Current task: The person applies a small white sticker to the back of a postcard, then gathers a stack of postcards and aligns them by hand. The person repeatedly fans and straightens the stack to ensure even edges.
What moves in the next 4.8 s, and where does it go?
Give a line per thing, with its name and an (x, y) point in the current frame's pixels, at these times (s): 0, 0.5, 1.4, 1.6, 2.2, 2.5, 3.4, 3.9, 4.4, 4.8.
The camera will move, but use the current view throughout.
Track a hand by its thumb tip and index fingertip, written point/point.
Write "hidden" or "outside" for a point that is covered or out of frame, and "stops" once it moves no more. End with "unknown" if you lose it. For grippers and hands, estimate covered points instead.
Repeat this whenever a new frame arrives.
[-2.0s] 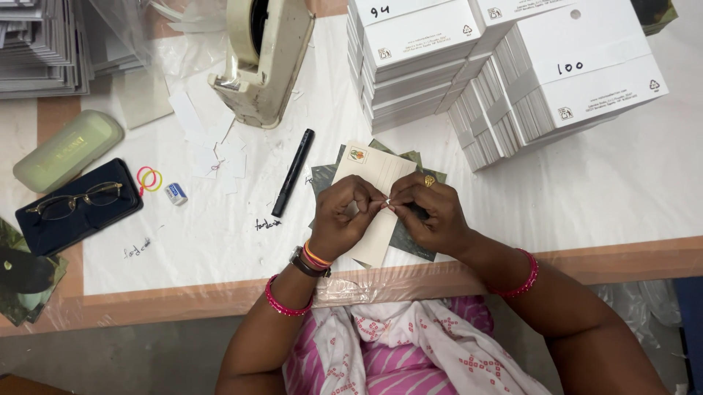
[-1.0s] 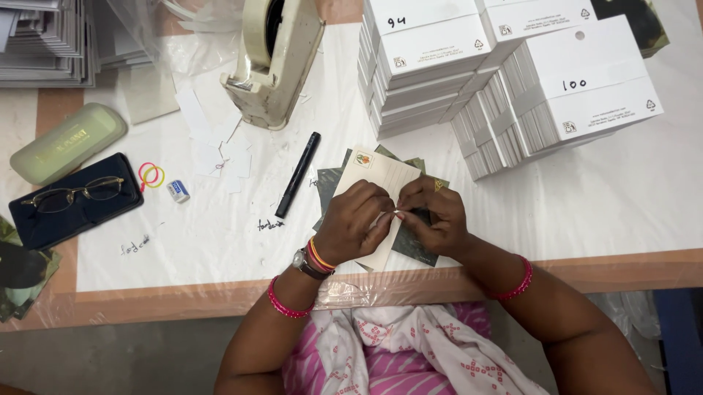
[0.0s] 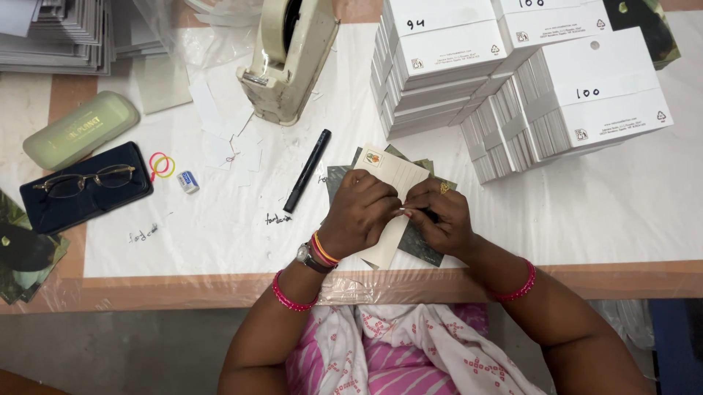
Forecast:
left hand: (399, 211)/(397, 205) (398, 215)/(397, 208) (392, 217)/(385, 212) (390, 217)/(382, 212) (389, 207)/(386, 201) (394, 214)/(390, 205) (395, 215)/(385, 210) (391, 216)/(384, 211) (400, 218)/(394, 212) (392, 214)/(393, 209)

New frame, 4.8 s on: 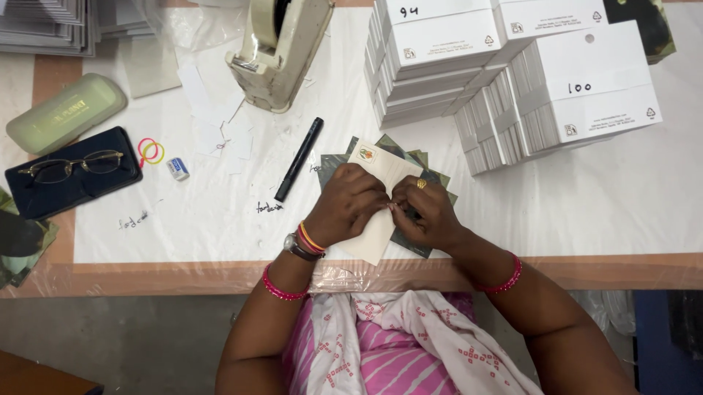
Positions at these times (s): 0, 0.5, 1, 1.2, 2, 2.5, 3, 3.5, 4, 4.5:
small white sticker: (391, 203) (387, 207) (384, 201) (384, 202) (383, 203) (385, 206) (393, 203) (391, 209) (393, 175) (400, 171)
left hand: (382, 207)/(383, 202) (382, 208)/(380, 203) (381, 207)/(379, 201) (383, 205)/(378, 199) (379, 202)/(373, 200) (385, 206)/(370, 208) (387, 205)/(388, 197) (384, 212)/(386, 205) (370, 194)/(358, 164) (369, 184)/(346, 145)
right hand: (391, 205)/(396, 202) (391, 208)/(393, 205) (390, 202)/(394, 199) (389, 202)/(393, 199) (387, 205)/(391, 200) (386, 209)/(393, 207) (394, 204)/(399, 204) (396, 211)/(399, 211) (400, 180)/(400, 178) (408, 173)/(410, 174)

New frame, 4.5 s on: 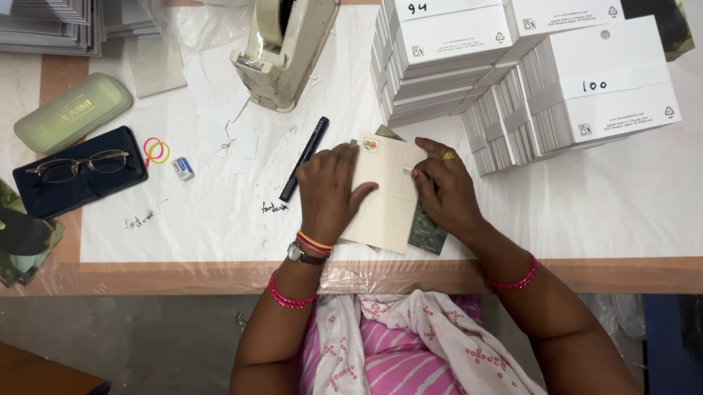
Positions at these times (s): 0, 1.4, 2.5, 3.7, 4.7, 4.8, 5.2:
small white sticker: (408, 171) (419, 162) (434, 143) (442, 140) (446, 148) (446, 148) (440, 156)
stack of black panther postcards: (379, 195) (386, 191) (390, 213) (395, 211) (392, 237) (392, 237) (395, 232)
left hand: (377, 184)/(353, 145) (370, 226)/(343, 139) (391, 273)/(388, 174) (395, 256)/(396, 183) (402, 274)/(381, 212) (403, 275)/(378, 212) (423, 259)/(392, 201)
right hand: (416, 173)/(418, 174) (427, 164)/(426, 168) (448, 141)/(431, 147) (454, 139)/(444, 155) (457, 150)/(448, 159) (455, 149)/(447, 159) (449, 158)/(443, 167)

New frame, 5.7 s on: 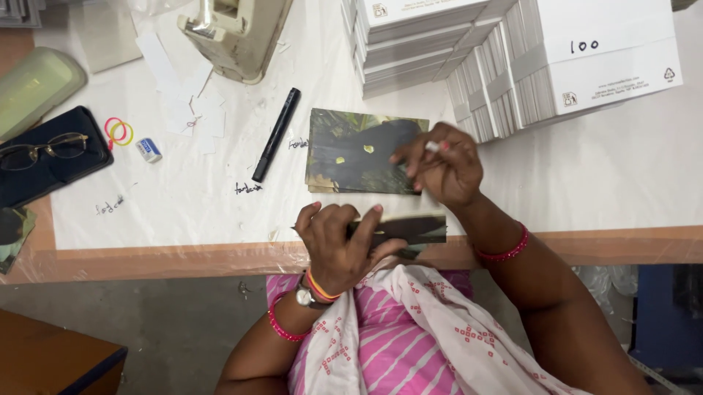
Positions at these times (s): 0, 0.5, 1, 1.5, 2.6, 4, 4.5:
small white sticker: (432, 146) (409, 200) (405, 207) (403, 204) (359, 161) stops
stack of black panther postcards: (379, 230) (377, 224) (378, 224) (375, 226) (375, 216) (378, 225) (374, 227)
left hand: (404, 245)/(374, 203) (394, 243)/(385, 224) (390, 245)/(386, 227) (388, 251)/(383, 237) (382, 231)/(376, 216) (375, 249)/(376, 241) (386, 249)/(378, 235)
right hand: (446, 141)/(431, 160) (419, 190)/(418, 208) (418, 198)/(413, 215) (413, 197)/(410, 212) (402, 195)/(382, 178) (397, 223)/(390, 203) (397, 228)/(389, 208)

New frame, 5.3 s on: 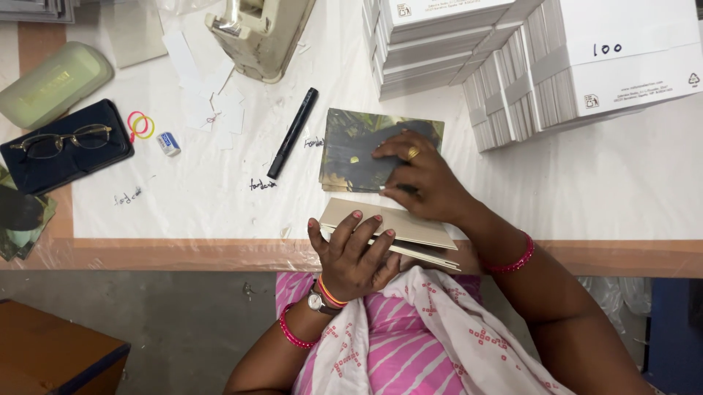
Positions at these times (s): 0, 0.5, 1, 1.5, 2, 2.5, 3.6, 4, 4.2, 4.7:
stack of black panther postcards: (389, 234) (390, 233) (391, 232) (385, 225) (385, 232) (386, 207) (380, 206) (379, 209) (379, 208) (381, 221)
second batch of black panther postcards: (381, 153) (379, 157) (381, 161) (384, 189) (384, 218) hidden hidden hidden hidden hidden
left hand: (397, 252)/(390, 232) (397, 250)/(390, 227) (399, 246)/(389, 223) (386, 236)/(364, 205) (382, 244)/(349, 204) (345, 209)/(320, 175) (350, 221)/(310, 169) (349, 226)/(337, 172) (349, 228)/(336, 172) (348, 236)/(328, 200)
right hand: (383, 196)/(393, 189) (389, 196)/(409, 119) (391, 204)/(405, 123) (419, 215)/(419, 190) (417, 243)/(374, 202) (421, 191)/(405, 179) (412, 170)/(397, 173) (407, 179)/(397, 176) (407, 180)/(397, 176) (414, 203)/(397, 195)

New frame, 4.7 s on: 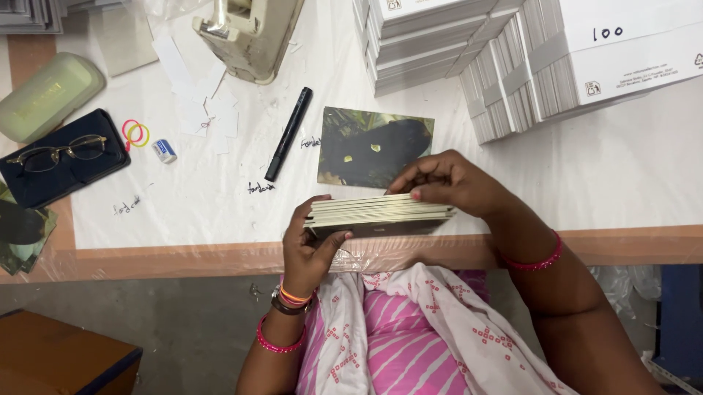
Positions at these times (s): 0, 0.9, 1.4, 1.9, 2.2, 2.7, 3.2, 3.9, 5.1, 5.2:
stack of black panther postcards: (380, 216) (362, 184) (363, 189) (365, 193) (367, 194) stops
left hand: (348, 233)/(326, 197) (327, 207)/(296, 166) (326, 213)/(300, 167) (327, 215)/(301, 170) (327, 215)/(303, 167) (328, 220)/(308, 178) (373, 236)/(331, 178) (377, 242)/(332, 179) (379, 241)/(336, 178) (380, 240)/(341, 179)
right hand: (412, 196)/(395, 189) (408, 160)/(404, 126) (403, 165)/(403, 132) (404, 172)/(411, 135) (395, 185)/(411, 130) (401, 199)/(419, 143) (401, 209)/(416, 143) (409, 200)/(418, 143) (406, 176)/(401, 144) (405, 176)/(400, 145)

